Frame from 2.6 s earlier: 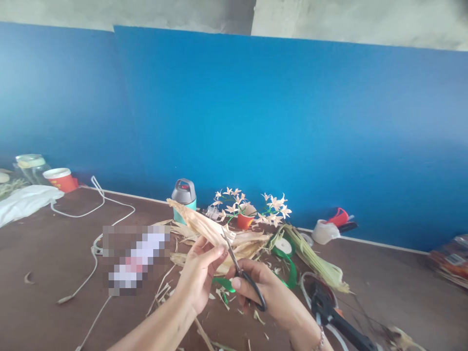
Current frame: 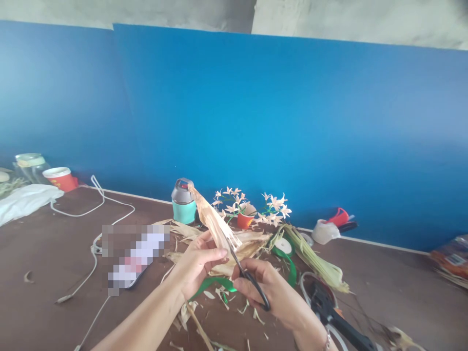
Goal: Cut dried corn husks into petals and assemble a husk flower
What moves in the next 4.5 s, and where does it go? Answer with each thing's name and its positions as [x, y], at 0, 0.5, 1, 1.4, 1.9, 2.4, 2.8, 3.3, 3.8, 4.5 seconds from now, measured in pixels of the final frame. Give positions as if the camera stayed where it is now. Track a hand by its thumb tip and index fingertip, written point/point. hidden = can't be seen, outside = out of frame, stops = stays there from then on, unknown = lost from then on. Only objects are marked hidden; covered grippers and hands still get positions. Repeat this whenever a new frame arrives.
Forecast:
large dried corn husk: [214, 220] [217, 221] [219, 223] [221, 225] [222, 225] [223, 225] [216, 220] [213, 217] stops
left hand: [230, 253]/[231, 234] [230, 258]/[232, 240] [230, 263]/[234, 243] [230, 263]/[235, 239] [229, 264]/[235, 241] [227, 264]/[235, 242] [225, 254]/[228, 234] stops
right hand: [231, 284]/[235, 283] [231, 286]/[236, 285] [234, 290]/[238, 288] [235, 294]/[240, 289] [235, 295]/[240, 290] [236, 295]/[242, 290] [241, 299]/[242, 291] [237, 294]/[232, 286] [239, 288]/[234, 284] [246, 283]/[238, 283]

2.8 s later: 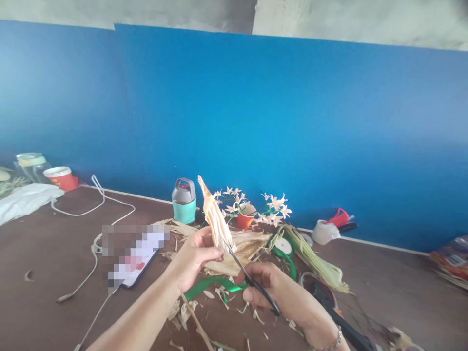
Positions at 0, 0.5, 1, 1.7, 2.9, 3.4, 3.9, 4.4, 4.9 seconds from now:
large dried corn husk: [216, 219] [213, 216] [213, 216] [212, 215] [210, 218] [210, 219] [210, 221] [207, 223] [207, 229]
left hand: [225, 253]/[228, 234] [225, 253]/[228, 233] [226, 251]/[227, 232] [227, 251]/[227, 233] [230, 253]/[230, 235] [225, 248]/[227, 234] [230, 250]/[227, 238] [229, 249]/[219, 228] [232, 252]/[226, 241]
right hand: [240, 299]/[241, 290] [237, 294]/[232, 285] [238, 287]/[234, 284] [246, 283]/[238, 283] [241, 282]/[239, 281] [246, 281]/[237, 279] [246, 279]/[240, 281] [246, 281]/[239, 283] [240, 281]/[236, 279]

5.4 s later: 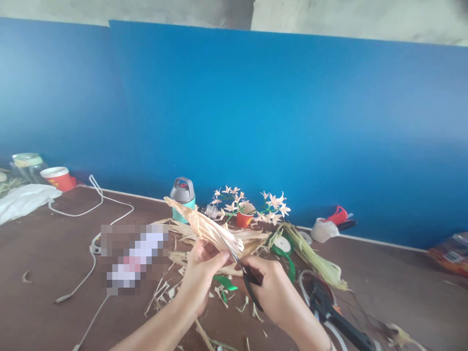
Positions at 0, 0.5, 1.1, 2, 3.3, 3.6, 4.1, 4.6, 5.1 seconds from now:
black-handled scissors: [246, 270] [253, 281] [254, 280] [254, 279] [249, 276] [247, 275] [245, 273] [254, 276] [255, 252]
large dried corn husk: [206, 227] [199, 215] [206, 214] [216, 219] [204, 215] [208, 219] [209, 222] [203, 218] [218, 218]
left hand: [231, 250]/[225, 237] [215, 233]/[212, 219] [217, 236]/[219, 225] [222, 245]/[225, 231] [220, 235]/[218, 230] [224, 239]/[222, 234] [224, 239]/[221, 235] [220, 235]/[217, 230] [225, 246]/[224, 229]
right hand: [242, 280]/[237, 280] [244, 299]/[244, 294] [246, 292]/[247, 292] [245, 291]/[246, 291] [237, 286]/[240, 290] [234, 286]/[238, 289] [234, 280]/[237, 287] [245, 286]/[247, 287] [240, 257]/[245, 245]

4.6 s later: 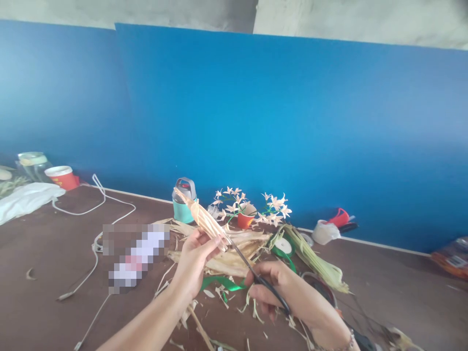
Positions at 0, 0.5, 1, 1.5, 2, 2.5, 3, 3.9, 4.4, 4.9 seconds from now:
black-handled scissors: [255, 277] [257, 253] [272, 246] [271, 246] [271, 247] [274, 247] [274, 247] [275, 247] [273, 246] [263, 255]
large dried corn husk: [205, 218] [219, 219] [253, 224] [252, 225] [251, 225] [254, 225] [254, 225] [253, 225] [253, 225] [243, 234]
small corn husk petal piece: hidden hidden hidden hidden hidden hidden hidden [236, 266] [233, 261] [229, 256]
left hand: [222, 235]/[218, 230] [227, 246]/[226, 230] [221, 255]/[220, 255] [224, 256]/[226, 262] [227, 265]/[228, 268] [226, 257]/[231, 257] [220, 282]/[233, 290] [232, 269]/[231, 284] [235, 264]/[228, 267] [230, 257]/[231, 259]
right hand: [246, 287]/[248, 288] [242, 258]/[246, 246] [255, 249]/[259, 233] [256, 250]/[259, 234] [255, 249]/[258, 234] [258, 249]/[259, 234] [259, 249]/[260, 235] [258, 252]/[259, 234] [257, 252]/[261, 238] [254, 259]/[251, 243]

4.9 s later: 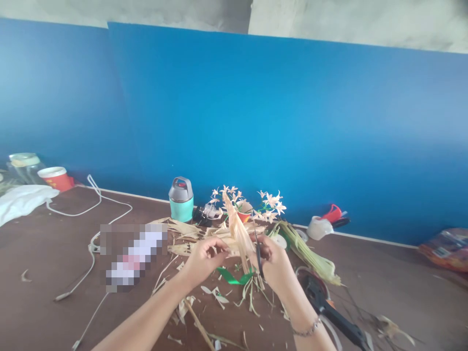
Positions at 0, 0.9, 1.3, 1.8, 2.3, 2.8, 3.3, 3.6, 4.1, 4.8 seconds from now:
black-handled scissors: [258, 251] [250, 252] [252, 250] [250, 246] [229, 265] [228, 263] [229, 261] [230, 261] stops
large dried corn husk: [238, 230] [205, 293] stops
small corn husk petal piece: [225, 253] [236, 254] [236, 254] [223, 233] [218, 231] [218, 232] [218, 232] [219, 230] [220, 231] [222, 234]
left hand: [226, 254]/[227, 255] [238, 256]/[231, 264] [238, 256]/[229, 265] [223, 238]/[219, 244] [217, 234]/[216, 242] [220, 238]/[218, 246] [219, 238]/[220, 244] [219, 237]/[219, 244] [220, 238]/[217, 245] [223, 241]/[216, 249]
right hand: [250, 255]/[247, 240] [235, 255]/[241, 243] [237, 254]/[243, 242] [239, 247]/[237, 245] [219, 276]/[214, 264] [216, 271]/[216, 265] [216, 272]/[217, 267] [217, 270]/[219, 268] [219, 273]/[224, 270] [220, 272]/[224, 269]

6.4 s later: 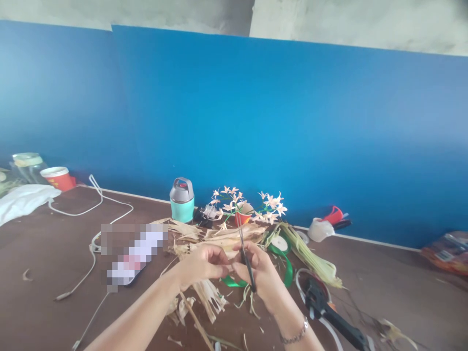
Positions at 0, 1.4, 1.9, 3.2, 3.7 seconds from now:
black-handled scissors: [246, 259] [234, 265] [234, 265] [237, 269] [239, 272]
small corn husk petal piece: [232, 264] [220, 238] [219, 238] [220, 244] [221, 250]
left hand: [232, 270]/[229, 268] [222, 244]/[219, 248] [222, 242]/[218, 245] [222, 249]/[217, 252] [222, 258]/[220, 261]
right hand: [230, 263]/[235, 251] [226, 273]/[226, 271] [226, 272]/[225, 272] [225, 281]/[226, 274] [225, 288]/[228, 282]

